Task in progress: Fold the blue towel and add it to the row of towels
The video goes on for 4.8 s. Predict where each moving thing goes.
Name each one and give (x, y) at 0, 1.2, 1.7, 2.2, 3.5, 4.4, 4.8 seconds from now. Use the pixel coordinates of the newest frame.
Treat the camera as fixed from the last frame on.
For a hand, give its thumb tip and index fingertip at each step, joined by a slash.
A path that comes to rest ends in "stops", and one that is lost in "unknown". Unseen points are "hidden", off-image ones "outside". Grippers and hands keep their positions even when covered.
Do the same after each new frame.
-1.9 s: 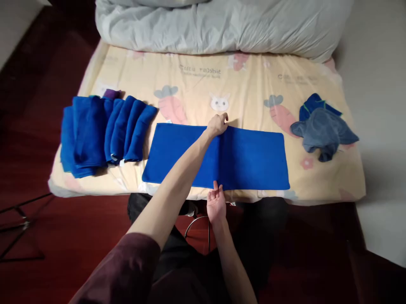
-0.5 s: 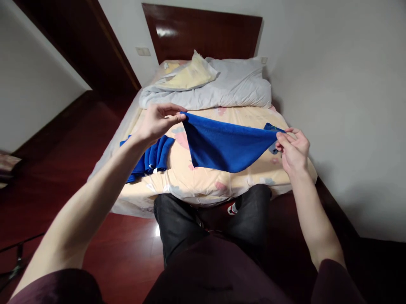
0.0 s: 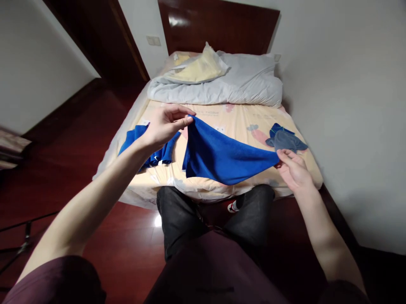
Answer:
blue towel: (221, 157) (219, 156) (225, 129) (219, 162) (217, 168) stops
left hand: (197, 119)/(193, 116) (197, 124)/(194, 123) (194, 137)/(195, 134) (194, 178)/(192, 175) unknown
right hand: (277, 151)/(280, 153) (257, 134)/(264, 135) (256, 144)/(259, 145) (240, 182)/(241, 184) (237, 185)/(238, 184) (233, 147)/(235, 149) (233, 145)/(234, 147)

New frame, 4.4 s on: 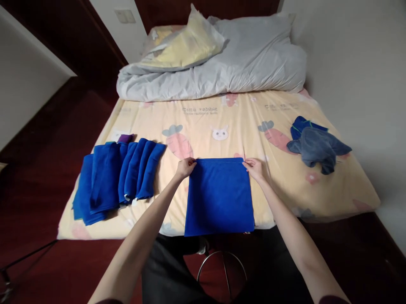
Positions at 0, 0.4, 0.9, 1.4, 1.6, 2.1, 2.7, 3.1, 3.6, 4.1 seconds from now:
blue towel: (219, 195) (220, 195) (218, 194) (218, 193) (213, 182) (213, 179) (213, 175) stops
left hand: (195, 163)/(196, 161) (191, 161)/(191, 161) (193, 161)/(194, 161) (191, 158)/(190, 158) (187, 150)/(186, 149) (192, 150)/(190, 150) (191, 146)/(188, 146) (188, 142)/(186, 146) (201, 151)/(198, 144) (207, 158)/(203, 147)
right hand: (241, 162)/(244, 162) (240, 158)/(243, 159) (238, 158)/(239, 158) (238, 157)/(238, 157) (235, 149)/(234, 149) (235, 145)/(232, 145) (234, 142)/(233, 142) (233, 139)/(233, 139) (214, 153)/(215, 141) (217, 156)/(220, 144)

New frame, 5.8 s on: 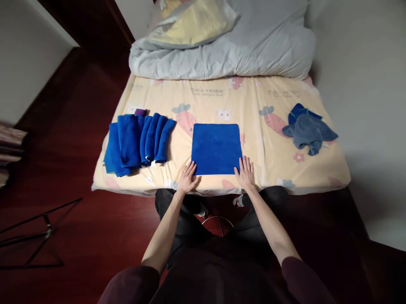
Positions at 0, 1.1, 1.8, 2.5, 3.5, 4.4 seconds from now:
left hand: (199, 176)/(198, 164) (192, 170)/(195, 167) (191, 168)/(192, 168) stops
right hand: (236, 168)/(240, 157) (242, 170)/(236, 164) (243, 168)/(240, 166) (243, 167)/(241, 167) stops

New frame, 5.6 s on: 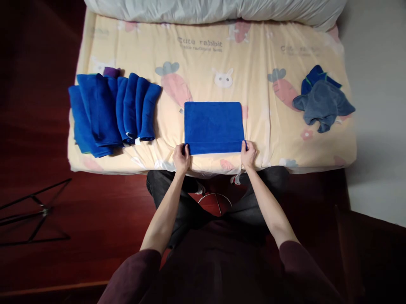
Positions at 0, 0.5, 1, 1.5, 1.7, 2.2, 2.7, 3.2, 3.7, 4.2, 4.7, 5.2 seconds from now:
left hand: (186, 146)/(186, 146) (187, 147)/(186, 146) (189, 150)/(191, 146) (194, 156)/(193, 145) (190, 154)/(191, 145) (186, 153)/(190, 144) (186, 150)/(188, 143) (185, 148)/(186, 142) (184, 146)/(182, 142) stops
right hand: (244, 141)/(242, 143) (243, 141)/(243, 143) (245, 144)/(241, 143) (241, 153)/(237, 146) (241, 154)/(238, 146) (244, 151)/(240, 141) (245, 149)/(241, 140) (245, 148)/(241, 141) (244, 144)/(243, 144) stops

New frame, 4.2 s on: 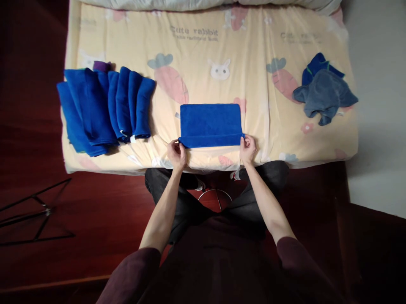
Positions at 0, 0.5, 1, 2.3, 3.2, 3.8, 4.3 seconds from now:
blue towel: (211, 127) (211, 126) (211, 126) (211, 126) (211, 128) (210, 134) (211, 137)
left hand: (180, 144)/(178, 140) (181, 142)/(179, 140) (181, 141)/(181, 139) (188, 148)/(186, 135) (182, 145)/(182, 138) (178, 143)/(177, 138) (179, 143)/(178, 139)

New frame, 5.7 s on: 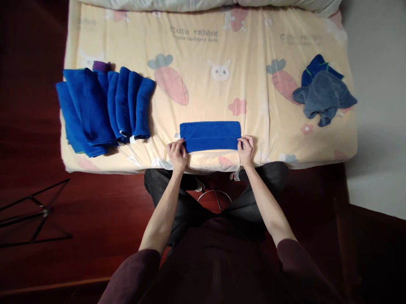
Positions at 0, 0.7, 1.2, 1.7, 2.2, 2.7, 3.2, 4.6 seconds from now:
left hand: (182, 146)/(186, 142) (192, 151)/(186, 139) (185, 150)/(184, 139) (182, 149)/(182, 138) (180, 144)/(176, 139) (178, 144)/(177, 145) stops
right hand: (240, 141)/(236, 141) (230, 147)/(235, 136) (236, 147)/(237, 136) (241, 145)/(238, 136) (241, 141)/(242, 138) stops

